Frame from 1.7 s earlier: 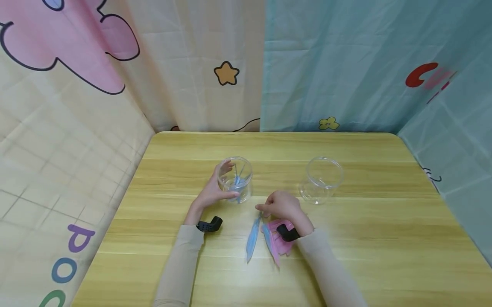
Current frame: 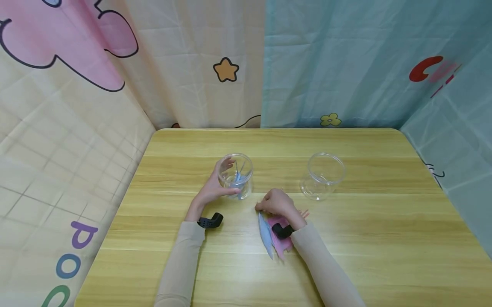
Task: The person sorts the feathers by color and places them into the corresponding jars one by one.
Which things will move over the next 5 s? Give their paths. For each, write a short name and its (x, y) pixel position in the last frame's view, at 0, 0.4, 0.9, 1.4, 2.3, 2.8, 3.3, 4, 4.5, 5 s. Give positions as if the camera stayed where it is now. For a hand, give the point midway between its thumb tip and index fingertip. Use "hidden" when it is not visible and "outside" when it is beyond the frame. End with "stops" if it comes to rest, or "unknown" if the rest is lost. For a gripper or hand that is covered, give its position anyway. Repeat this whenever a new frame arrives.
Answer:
light blue feather: (264, 234) (265, 228) (263, 184) (252, 164) hidden hidden hidden hidden hidden hidden
light blue feather: hidden hidden hidden hidden (268, 236) (268, 236) (268, 236) (271, 234) (270, 231) (271, 203)
right hand: (260, 211) (261, 203) (272, 163) (266, 147) (261, 183) (262, 220) (260, 222) (260, 223) (263, 211) (273, 182)

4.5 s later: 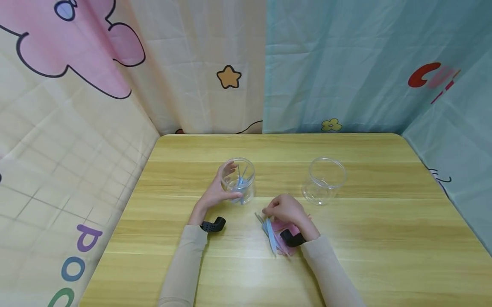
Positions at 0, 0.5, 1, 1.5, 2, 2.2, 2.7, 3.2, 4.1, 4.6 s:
light blue feather: (271, 235) (271, 206) (262, 173) (249, 172) hidden hidden hidden hidden hidden hidden
light blue feather: hidden (269, 232) (269, 232) (269, 232) (269, 232) (269, 232) (269, 232) (271, 233) (269, 210) (259, 171)
right hand: (264, 214) (274, 185) (274, 154) (258, 153) (260, 182) (261, 205) (261, 223) (260, 224) (262, 192) (263, 155)

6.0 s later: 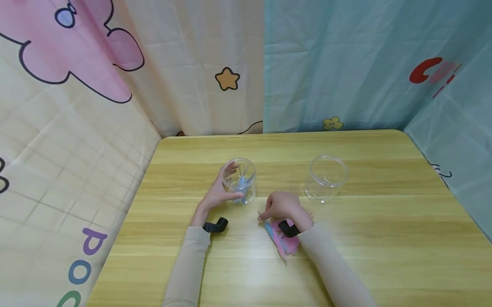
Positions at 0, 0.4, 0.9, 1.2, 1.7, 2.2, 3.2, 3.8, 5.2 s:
light blue feather: (270, 230) (270, 230) (271, 235) (271, 235) (259, 222) (249, 185) hidden hidden hidden
right hand: (262, 218) (261, 227) (260, 229) (260, 227) (254, 202) (258, 168) (254, 159) (301, 148) (327, 176)

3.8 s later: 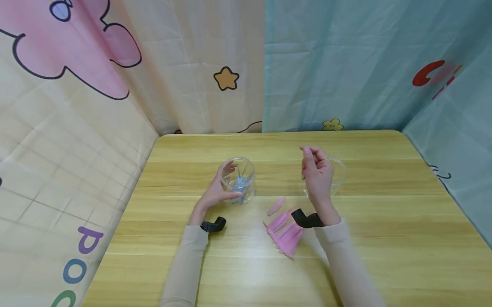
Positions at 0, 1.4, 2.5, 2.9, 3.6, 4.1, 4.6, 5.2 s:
pink feather: (273, 235) (273, 235) (273, 235) (273, 235) (274, 235) (280, 234) (280, 220) (321, 171)
right hand: (302, 148) (327, 176) stops

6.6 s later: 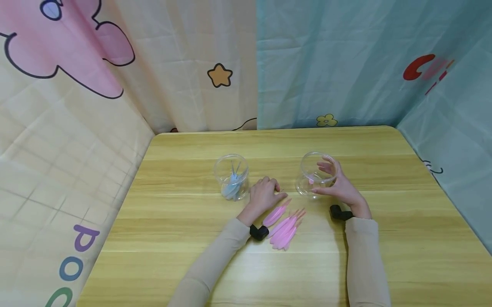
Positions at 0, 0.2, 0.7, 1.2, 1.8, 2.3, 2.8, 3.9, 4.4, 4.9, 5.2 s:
pink feather: hidden hidden hidden (301, 165) (305, 167) (306, 179) (306, 179) (306, 179) (306, 179) (306, 179) hidden
pink feather: (274, 214) (274, 214) (274, 214) (274, 214) (274, 214) (274, 214) (274, 214) (273, 210) (292, 187) (310, 156) (312, 169)
left hand: (282, 195) (282, 195) (286, 187) (301, 148) (303, 150) (292, 170) (288, 200) (288, 199) (301, 165) (305, 135) (310, 145)

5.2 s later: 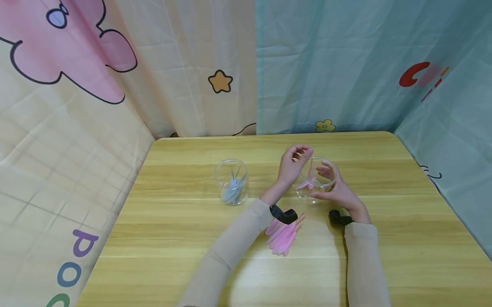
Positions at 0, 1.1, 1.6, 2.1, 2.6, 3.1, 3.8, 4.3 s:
pink feather: (276, 222) (276, 222) (274, 225) (274, 218) (275, 210) (302, 167) hidden hidden
left hand: (309, 149) (290, 208) (289, 212) (290, 210) (292, 194) (304, 151) (311, 152) (299, 166)

